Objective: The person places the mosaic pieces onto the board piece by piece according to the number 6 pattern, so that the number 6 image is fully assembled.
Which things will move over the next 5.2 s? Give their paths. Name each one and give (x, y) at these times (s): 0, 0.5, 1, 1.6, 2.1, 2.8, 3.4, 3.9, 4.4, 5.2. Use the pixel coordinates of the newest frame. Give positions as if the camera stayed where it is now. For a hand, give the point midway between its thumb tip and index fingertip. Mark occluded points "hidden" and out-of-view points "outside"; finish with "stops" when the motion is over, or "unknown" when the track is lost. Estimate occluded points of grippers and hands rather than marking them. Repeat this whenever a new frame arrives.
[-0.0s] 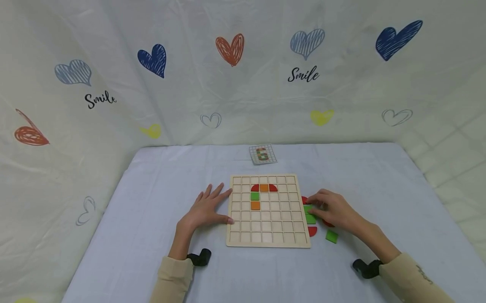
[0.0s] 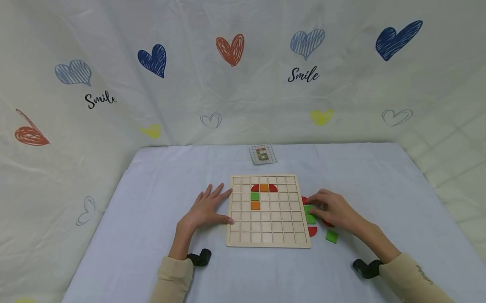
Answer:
green square tile: (308, 210) (309, 209) (309, 209) (308, 208) (308, 206) (294, 204) (277, 203) (268, 204) stops
right hand: (315, 210) (315, 210) (315, 212) (312, 210) (311, 208) (302, 205) (284, 206) (276, 207) (273, 207) (288, 204)

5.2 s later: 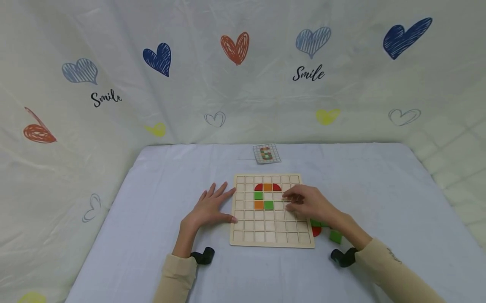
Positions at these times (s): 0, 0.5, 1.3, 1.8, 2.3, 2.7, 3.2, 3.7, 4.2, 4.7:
red quarter-circle tile: (309, 197) (309, 197) (309, 197) (311, 195) (308, 193) (301, 194) (292, 196) (283, 202) (278, 205) (278, 205)
right hand: (292, 204) (309, 200) (314, 199) (313, 198) (311, 197) (303, 197) (295, 200) (285, 205) stops

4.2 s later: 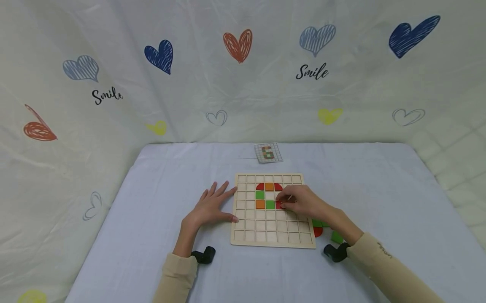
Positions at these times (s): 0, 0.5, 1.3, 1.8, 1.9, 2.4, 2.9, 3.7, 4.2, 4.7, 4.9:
green square tile: (326, 225) (326, 225) (326, 225) (326, 225) (326, 225) (327, 222) (326, 221) (323, 213) (312, 209) (301, 210) (297, 212)
right hand: (286, 205) (289, 205) (314, 209) (328, 216) (331, 217) (331, 225) (329, 224) (328, 216) (318, 211) (307, 213) (303, 214)

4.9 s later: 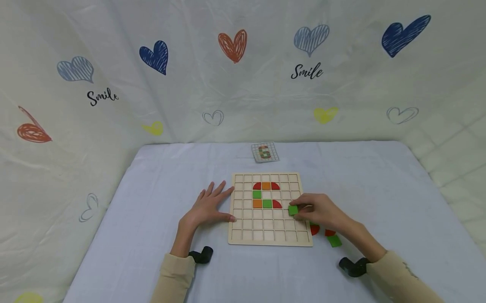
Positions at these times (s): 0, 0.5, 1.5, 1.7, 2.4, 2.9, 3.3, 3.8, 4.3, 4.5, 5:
green square tile: (293, 210) (283, 213) (278, 213) stops
right hand: (299, 213) (289, 215) (285, 216) (287, 216) (307, 220) (317, 227) (319, 232) (321, 231) (327, 233) (331, 235) (337, 237)

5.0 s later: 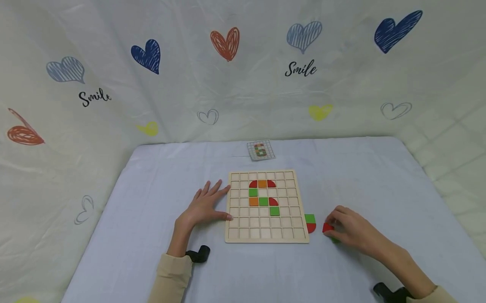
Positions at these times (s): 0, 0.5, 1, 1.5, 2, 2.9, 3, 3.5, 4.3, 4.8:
red quarter-circle tile: (327, 227) (324, 228) (324, 228) (322, 222) (314, 217) (286, 218) (284, 218) (278, 221) stops
right hand: (332, 233) (329, 230) (328, 230) (325, 227) (316, 222) (288, 222) (286, 222) (283, 223) (288, 221) (307, 222)

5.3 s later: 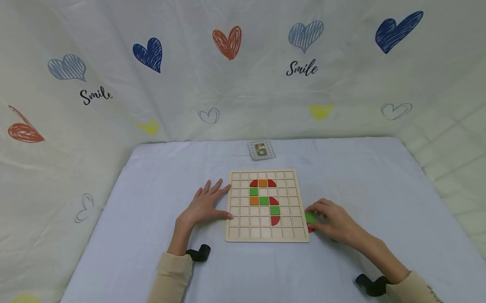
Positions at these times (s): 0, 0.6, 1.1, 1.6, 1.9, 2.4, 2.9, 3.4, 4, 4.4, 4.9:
green square tile: (311, 217) (311, 218) (311, 218) (310, 215) (304, 214) (291, 214) (280, 215) (270, 219) (265, 220) stops
right hand: (315, 220) (315, 221) (313, 220) (314, 217) (309, 216) (298, 217) (288, 219) (276, 222) (272, 223) (274, 223) (291, 222)

